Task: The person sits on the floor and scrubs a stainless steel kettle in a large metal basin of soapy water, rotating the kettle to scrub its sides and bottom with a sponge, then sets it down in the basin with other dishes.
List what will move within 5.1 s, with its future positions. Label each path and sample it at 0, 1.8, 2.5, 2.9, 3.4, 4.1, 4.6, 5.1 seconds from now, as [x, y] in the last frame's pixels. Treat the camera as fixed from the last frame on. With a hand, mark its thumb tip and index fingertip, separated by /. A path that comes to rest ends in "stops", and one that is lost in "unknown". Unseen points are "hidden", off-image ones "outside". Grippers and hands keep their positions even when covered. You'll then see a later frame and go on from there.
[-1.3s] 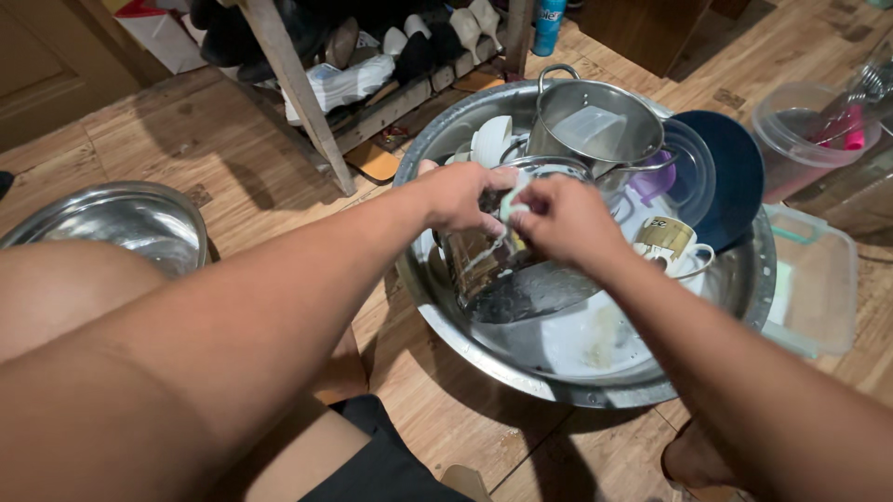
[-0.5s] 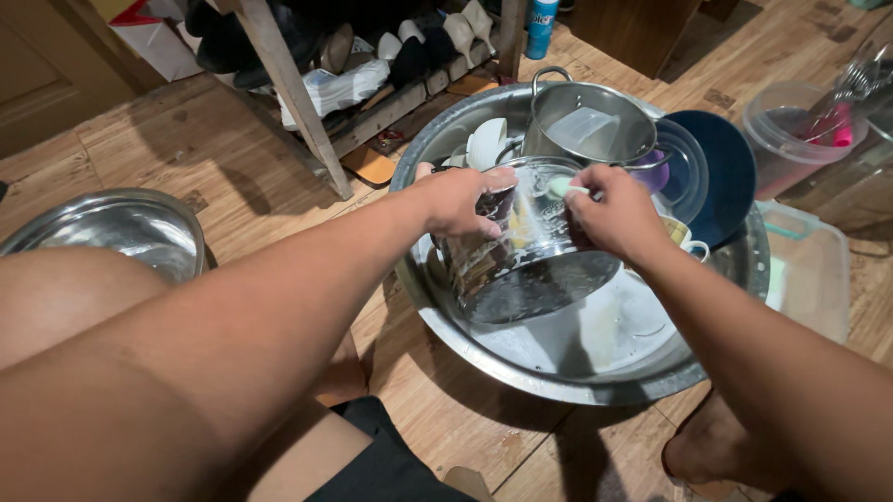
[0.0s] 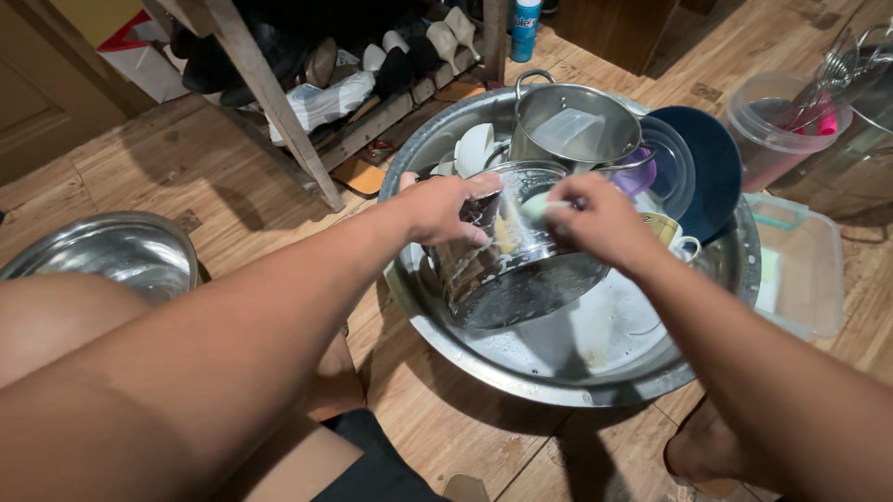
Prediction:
pale green sponge: [541, 208] [789, 176] [503, 210] [508, 182] [505, 185] [512, 199] [501, 187] [505, 177]
right hand: [551, 210]/[554, 205] [792, 166]/[785, 167] [509, 216]/[515, 200] [509, 194]/[518, 179] [517, 198]/[517, 186] [520, 210]/[524, 200] [507, 195]/[513, 187] [511, 183]/[519, 174]

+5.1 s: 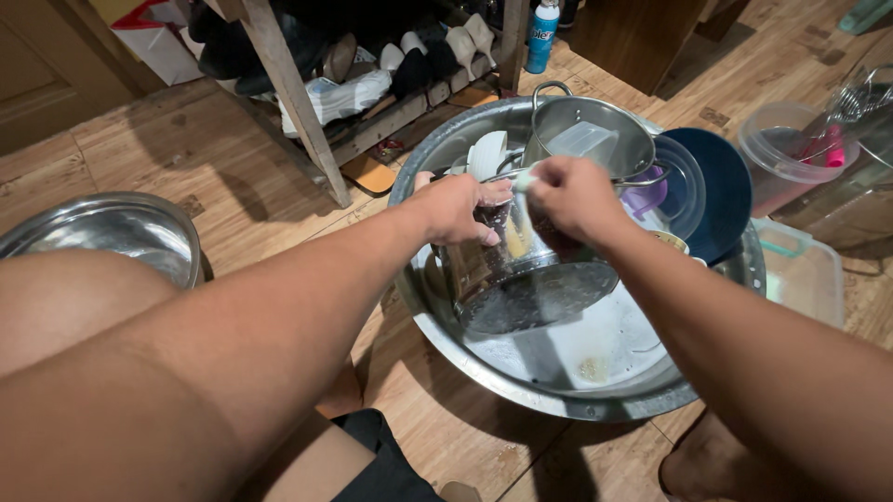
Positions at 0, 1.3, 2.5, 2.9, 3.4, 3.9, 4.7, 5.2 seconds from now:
pale green sponge: [525, 181] [524, 186] [530, 178] [548, 182] [559, 205] [557, 220] [580, 201] [553, 222]
right hand: [530, 188]/[538, 180] [531, 195]/[536, 190] [534, 184]/[536, 180] [544, 187]/[546, 188] [554, 207]/[556, 206] [564, 219]/[559, 218] [582, 201]/[580, 206] [556, 222]/[556, 224]

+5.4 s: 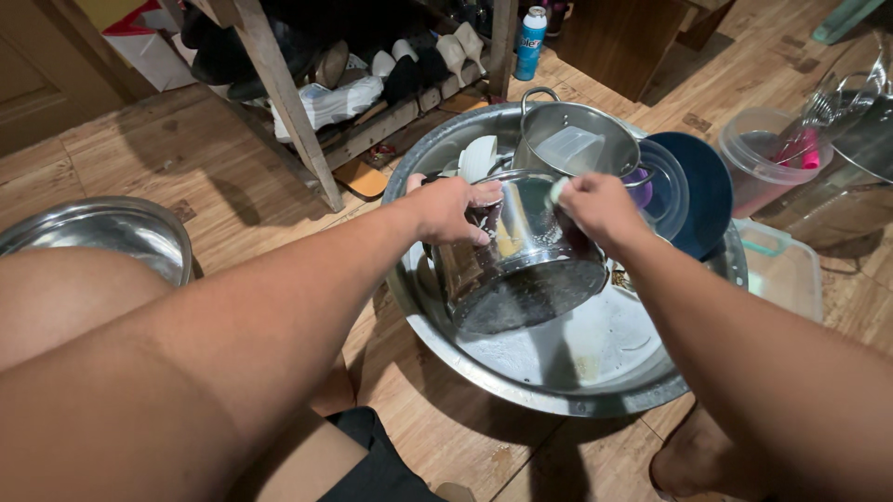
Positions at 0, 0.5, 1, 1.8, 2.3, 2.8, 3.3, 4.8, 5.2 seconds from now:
pale green sponge: [560, 191] [541, 219] [509, 194] [548, 229] [535, 215] [506, 216] [506, 223] [557, 212] [530, 206]
left hand: [485, 248]/[500, 200] [484, 247]/[499, 199] [486, 248]/[499, 201] [491, 234]/[502, 202] [490, 234]/[503, 200] [490, 235]/[504, 199] [490, 236]/[507, 200] [525, 230]/[520, 200] [529, 239]/[512, 198]
right hand: [556, 192]/[557, 196] [545, 219]/[546, 225] [517, 198]/[519, 200] [555, 225]/[555, 230] [545, 223]/[543, 218] [515, 231]/[520, 221] [520, 233]/[515, 224] [560, 220]/[556, 205] [542, 218]/[542, 209]

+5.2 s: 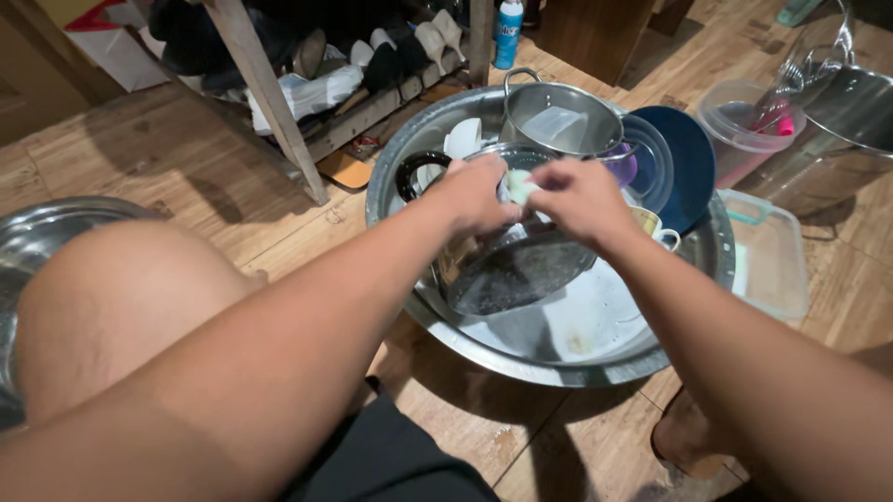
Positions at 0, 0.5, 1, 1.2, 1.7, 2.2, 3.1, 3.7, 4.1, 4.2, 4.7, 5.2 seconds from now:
pale green sponge: [520, 187] [513, 191] [514, 173] [561, 200] [516, 190] [509, 168] [549, 199] [545, 195] [514, 175] [523, 191] [514, 184] [515, 172]
right hand: [533, 198]/[531, 189] [525, 194]/[527, 186] [525, 180]/[526, 176] [557, 193]/[556, 195] [532, 196]/[535, 194] [520, 177]/[520, 174] [548, 195]/[553, 197] [543, 196]/[550, 195] [528, 183]/[529, 179] [535, 198]/[537, 194] [526, 190]/[527, 189] [524, 178]/[525, 173]

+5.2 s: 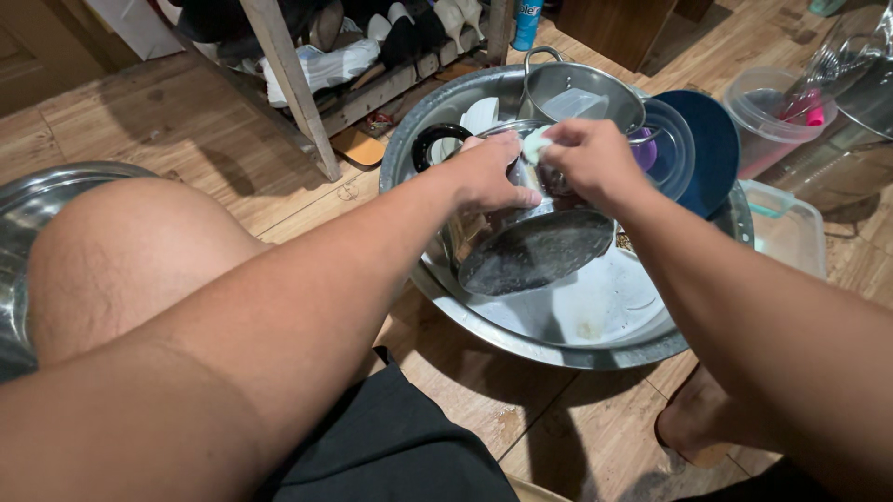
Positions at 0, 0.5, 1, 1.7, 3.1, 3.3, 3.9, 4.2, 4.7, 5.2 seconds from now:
pale green sponge: [537, 145] [560, 142] [547, 139] [561, 192] [524, 174] [538, 180] [562, 175] [516, 143] [516, 169] [591, 161]
left hand: [534, 205]/[521, 148] [536, 206]/[520, 147] [538, 206]/[520, 143] [537, 141]/[502, 142] [487, 151]/[480, 161] [481, 153]/[478, 169] [481, 156]/[476, 167] [482, 161]/[480, 171] [497, 157]/[499, 150] [492, 166]/[487, 163]
right hand: [546, 152]/[547, 147] [562, 148]/[566, 143] [553, 143]/[556, 143] [572, 191]/[566, 189] [535, 175]/[538, 163] [549, 182]/[549, 173] [570, 175]/[567, 169] [535, 148]/[540, 132] [530, 169]/[534, 161] [599, 166]/[596, 166]

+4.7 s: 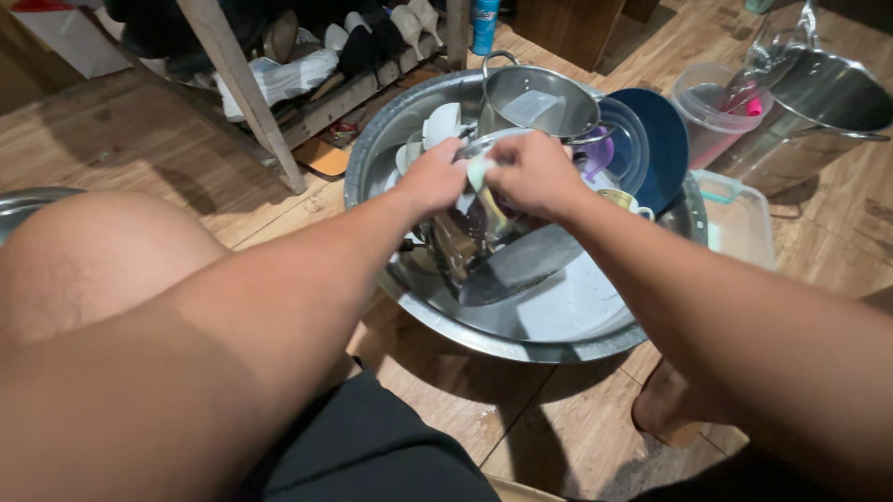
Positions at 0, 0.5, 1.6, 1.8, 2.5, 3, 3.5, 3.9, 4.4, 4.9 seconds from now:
pale green sponge: [480, 172] [551, 160] [608, 233] [590, 154] [524, 138] [505, 137] [496, 154] [487, 169] [489, 159] [486, 168]
left hand: [462, 161]/[463, 155] [457, 170]/[453, 167] [501, 179]/[462, 142] [505, 176]/[466, 139] [505, 178]/[466, 132] [512, 203]/[466, 134] [505, 203]/[467, 131] [511, 205]/[463, 134] stops
right hand: [493, 172]/[497, 163] [559, 165]/[557, 165] [622, 229]/[618, 233] [609, 145]/[605, 153] [516, 150]/[541, 124] [511, 134]/[513, 117] [505, 165]/[511, 149] [513, 173]/[502, 155] [506, 164]/[510, 155] [504, 180]/[509, 167]

